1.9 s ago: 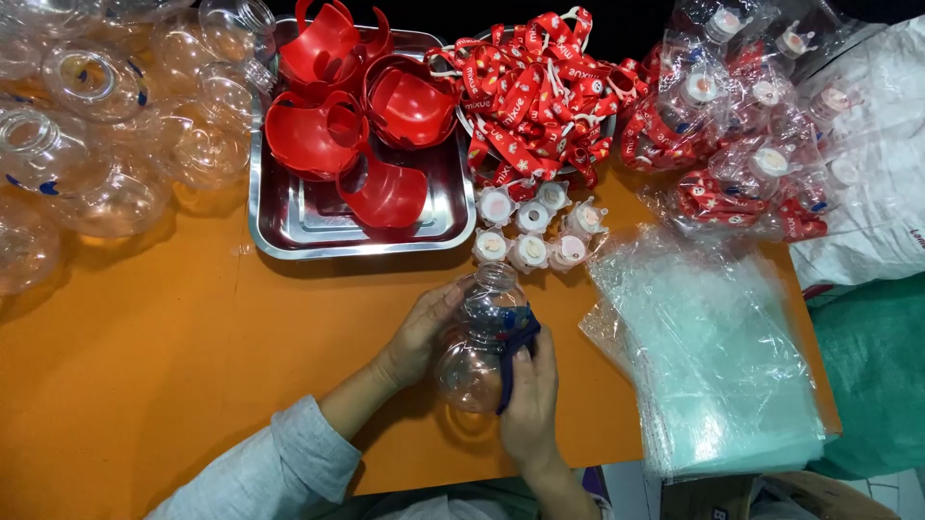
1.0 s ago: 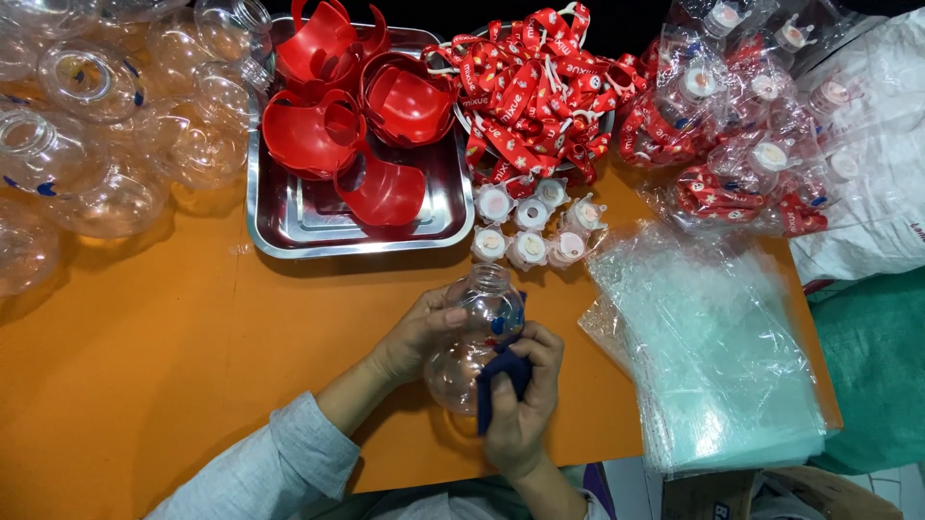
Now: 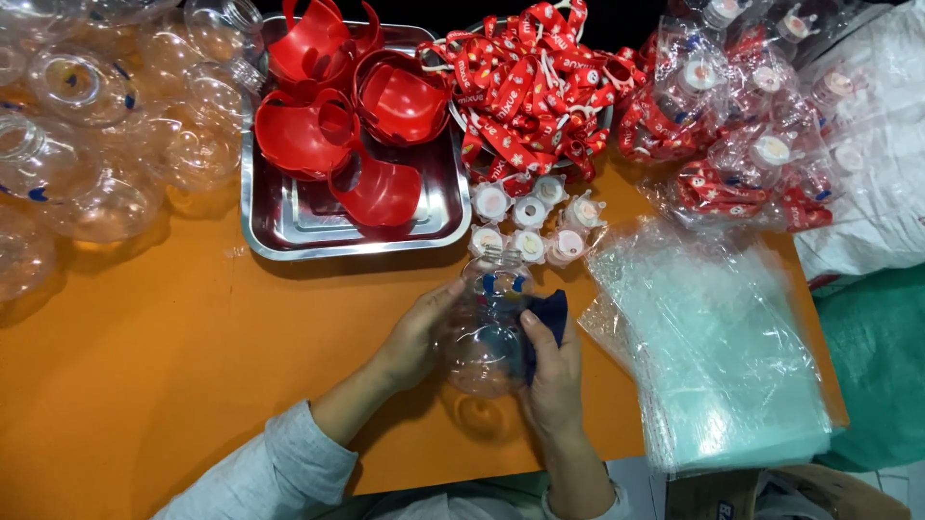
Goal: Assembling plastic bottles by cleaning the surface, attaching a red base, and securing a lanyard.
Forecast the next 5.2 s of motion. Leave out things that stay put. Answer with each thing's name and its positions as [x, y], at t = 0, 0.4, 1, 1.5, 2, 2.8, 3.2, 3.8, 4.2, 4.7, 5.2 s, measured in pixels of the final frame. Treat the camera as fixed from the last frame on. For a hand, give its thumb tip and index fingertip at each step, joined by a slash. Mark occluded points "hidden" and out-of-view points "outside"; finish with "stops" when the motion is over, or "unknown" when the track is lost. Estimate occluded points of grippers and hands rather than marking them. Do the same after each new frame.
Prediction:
clear snowman-shaped plastic bottle: [487, 324] [485, 315] [478, 306] [471, 307] [487, 348] [478, 301] [469, 326] [481, 359] [490, 346] [483, 316] [488, 331]
dark blue cloth: [542, 326] [534, 338] [505, 348] [502, 337] [535, 343] [497, 337] [489, 304] [481, 321] [525, 296] [519, 317] [542, 311]
left hand: [461, 284]/[498, 280] [470, 301]/[492, 286] [461, 294]/[486, 276] [452, 287]/[480, 263] [468, 340]/[503, 306] [434, 277]/[480, 261] [436, 301]/[484, 266] [505, 418]/[468, 253] [493, 402]/[493, 261] [487, 340]/[468, 250] [488, 359]/[477, 266]
right hand: [526, 315]/[523, 297] [525, 330]/[523, 307] [484, 369]/[518, 306] [474, 397]/[483, 342] [548, 334]/[500, 313] [471, 382]/[497, 323] [464, 362]/[461, 307] [475, 325]/[486, 342] [542, 281]/[511, 297] [511, 339]/[516, 296] [533, 341]/[527, 295]

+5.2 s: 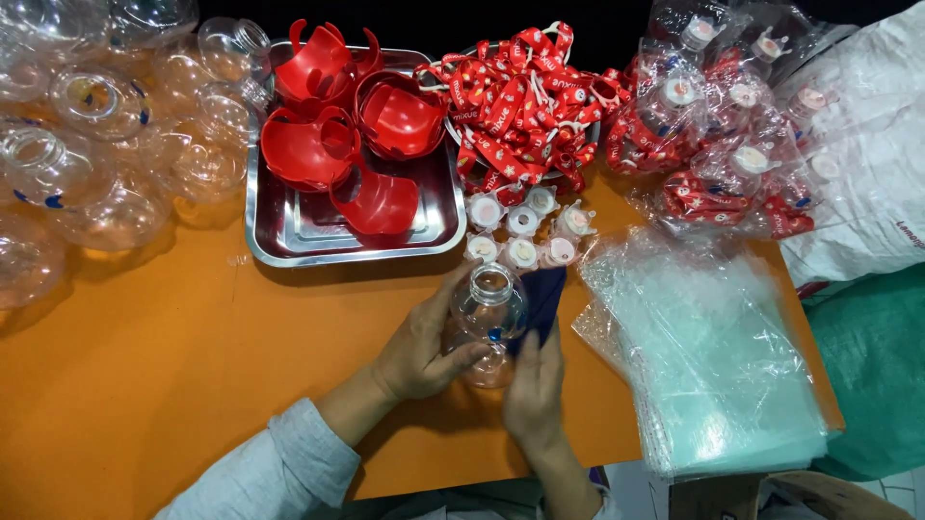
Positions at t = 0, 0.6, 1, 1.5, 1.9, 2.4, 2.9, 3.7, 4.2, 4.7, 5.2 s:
clear snowman-shaped plastic bottle: [487, 321] [465, 307] [480, 309] [476, 315] [474, 322] [470, 317] [477, 332] [472, 335] [466, 313] [468, 313] [477, 334]
dark blue cloth: [539, 303] [516, 345] [490, 370] [511, 350] [504, 361] [500, 371] [510, 371] [527, 339] [503, 345] [493, 344] [515, 321]
left hand: [487, 347]/[476, 259] [444, 335]/[450, 261] [493, 357]/[467, 264] [482, 349]/[473, 272] [496, 367]/[470, 277] [488, 346]/[470, 286] [495, 366]/[483, 292] [474, 366]/[484, 298] [469, 344]/[482, 285] [477, 337]/[480, 287] [486, 361]/[489, 290]
right hand: [531, 331]/[525, 289] [485, 384]/[548, 319] [529, 345]/[482, 323] [554, 352]/[506, 319] [558, 355]/[507, 323] [555, 358]/[502, 326] [553, 366]/[505, 325] [543, 371]/[516, 299] [486, 397]/[516, 333] [446, 395]/[500, 340] [514, 353]/[517, 297]

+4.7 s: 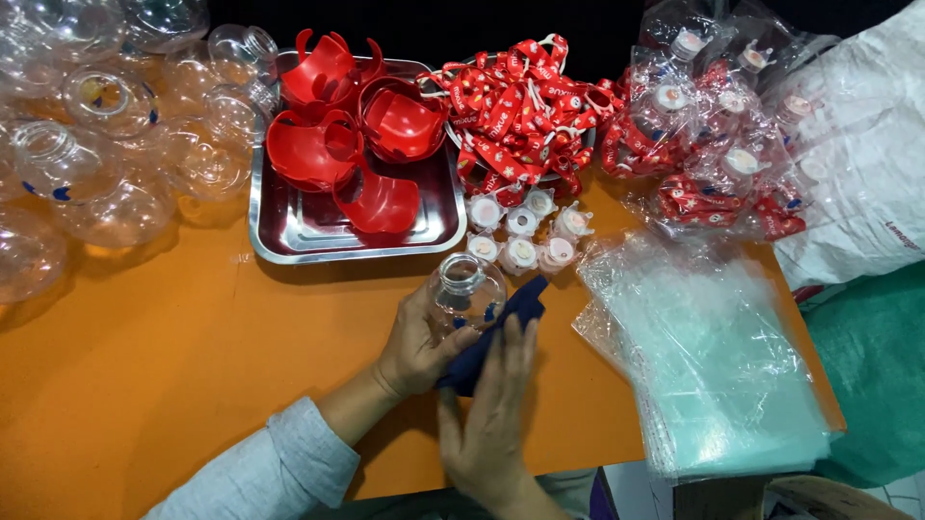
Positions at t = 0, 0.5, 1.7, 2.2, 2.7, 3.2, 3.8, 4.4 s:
clear snowman-shaped plastic bottle: [467, 303] [476, 323] [474, 325] [457, 302] [452, 291] [471, 309] [462, 300] [466, 311]
dark blue cloth: [491, 335] [514, 311] [508, 297] [506, 302] [478, 342] [506, 319] [500, 311] [499, 310]
left hand: [476, 326]/[478, 279] [485, 348]/[488, 281] [496, 346]/[483, 290] [484, 321]/[467, 262] [468, 300]/[446, 255] [494, 334]/[468, 285] [468, 308]/[466, 269] [487, 315]/[469, 272]
right hand: [445, 387]/[498, 329] [513, 342]/[515, 289] [521, 318]/[495, 287] [501, 338]/[518, 284] [429, 417]/[471, 351] [491, 367]/[508, 312] [489, 356]/[507, 299] [496, 343]/[489, 301]

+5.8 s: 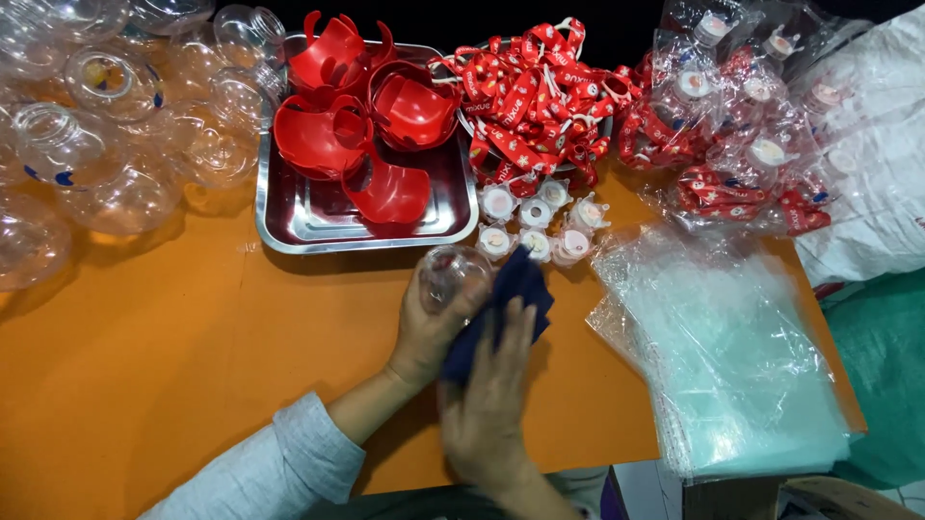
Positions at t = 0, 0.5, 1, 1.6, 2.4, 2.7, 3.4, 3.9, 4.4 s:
clear snowman-shaped plastic bottle: [458, 293] [464, 299] [473, 303] [475, 306] [495, 361] [508, 357] [483, 334] [486, 325] [478, 311]
dark blue cloth: [502, 311] [510, 292] [517, 348] [482, 335] [499, 334] [547, 330] [523, 321] [504, 353] [478, 358]
left hand: [477, 288]/[463, 259] [460, 289]/[471, 263] [489, 315]/[467, 264] [439, 269]/[487, 273] [520, 419]/[516, 341] [509, 417]/[482, 317] [501, 366]/[495, 282] [484, 308]/[492, 255] [457, 296]/[474, 255]
right hand: [445, 374]/[489, 315] [506, 336]/[522, 281] [531, 341]/[496, 319] [438, 404]/[462, 337] [530, 326]/[497, 317] [566, 351]/[536, 317] [518, 340]/[492, 320] [508, 361]/[503, 342] [473, 385]/[466, 353]

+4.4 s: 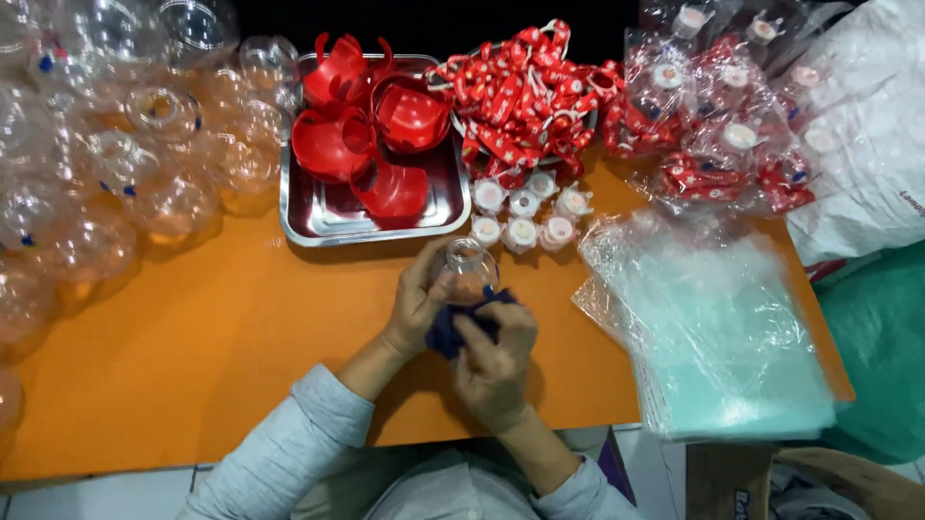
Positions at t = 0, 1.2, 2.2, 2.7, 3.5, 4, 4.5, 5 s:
clear snowman-shaped plastic bottle: [465, 285] [456, 279] [455, 282] [460, 280] [454, 266] [453, 274] [448, 268] [447, 269]
dark blue cloth: [465, 324] [489, 289] [466, 248] [522, 257] [463, 285] [485, 286] [461, 279] [461, 301]
left hand: [446, 272]/[462, 238] [435, 239]/[467, 232] [437, 242]/[469, 233] [456, 259]/[473, 240] [439, 242]/[452, 226] [439, 247]/[455, 230] [430, 240]/[446, 223] [432, 242]/[456, 228]
right hand: [461, 345]/[456, 320] [493, 295]/[487, 277] [470, 269]/[470, 223] [561, 257]/[527, 253] [439, 341]/[434, 299] [490, 294]/[483, 270] [448, 322]/[454, 269] [444, 334]/[441, 299]

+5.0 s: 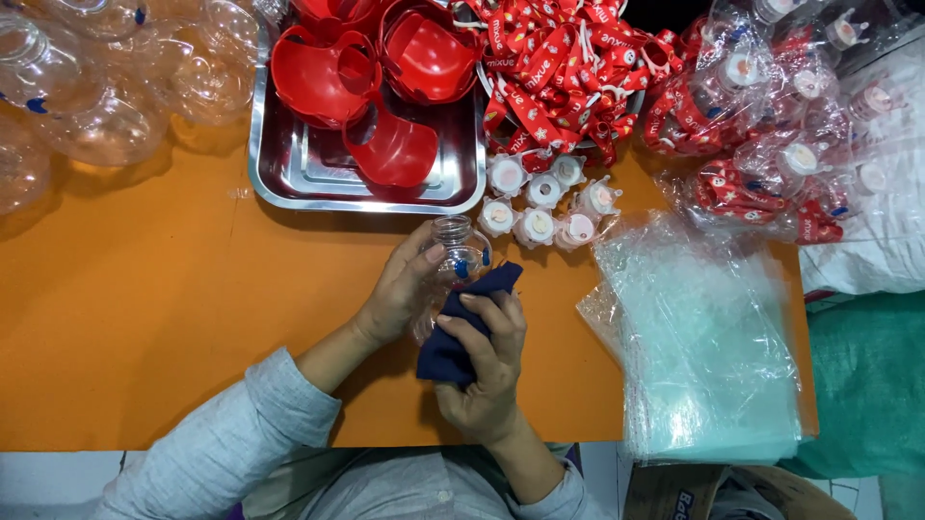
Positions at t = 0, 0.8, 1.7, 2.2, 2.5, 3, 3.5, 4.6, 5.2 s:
clear snowman-shaped plastic bottle: [454, 282] [456, 304] [452, 275] [450, 275] [457, 278] [454, 273] [459, 300] [476, 339] [477, 332]
dark blue cloth: [465, 324] [505, 321] [456, 317] [497, 302] [507, 312] [505, 309] [487, 279] [482, 302] [506, 318]
left hand: [442, 249]/[469, 229] [442, 255]/[482, 240] [436, 236]/[456, 224] [404, 215]/[457, 219] [408, 238]/[440, 213] [444, 278]/[438, 213] [443, 286]/[485, 224] [494, 394]/[485, 228] [494, 374]/[477, 214]
right hand: [440, 356]/[444, 322] [503, 330]/[490, 289] [409, 356]/[420, 318] [470, 341]/[515, 278] [533, 305]/[493, 275] [501, 330]/[514, 290] [467, 305]/[495, 240] [451, 314]/[476, 294] [476, 402]/[497, 307]

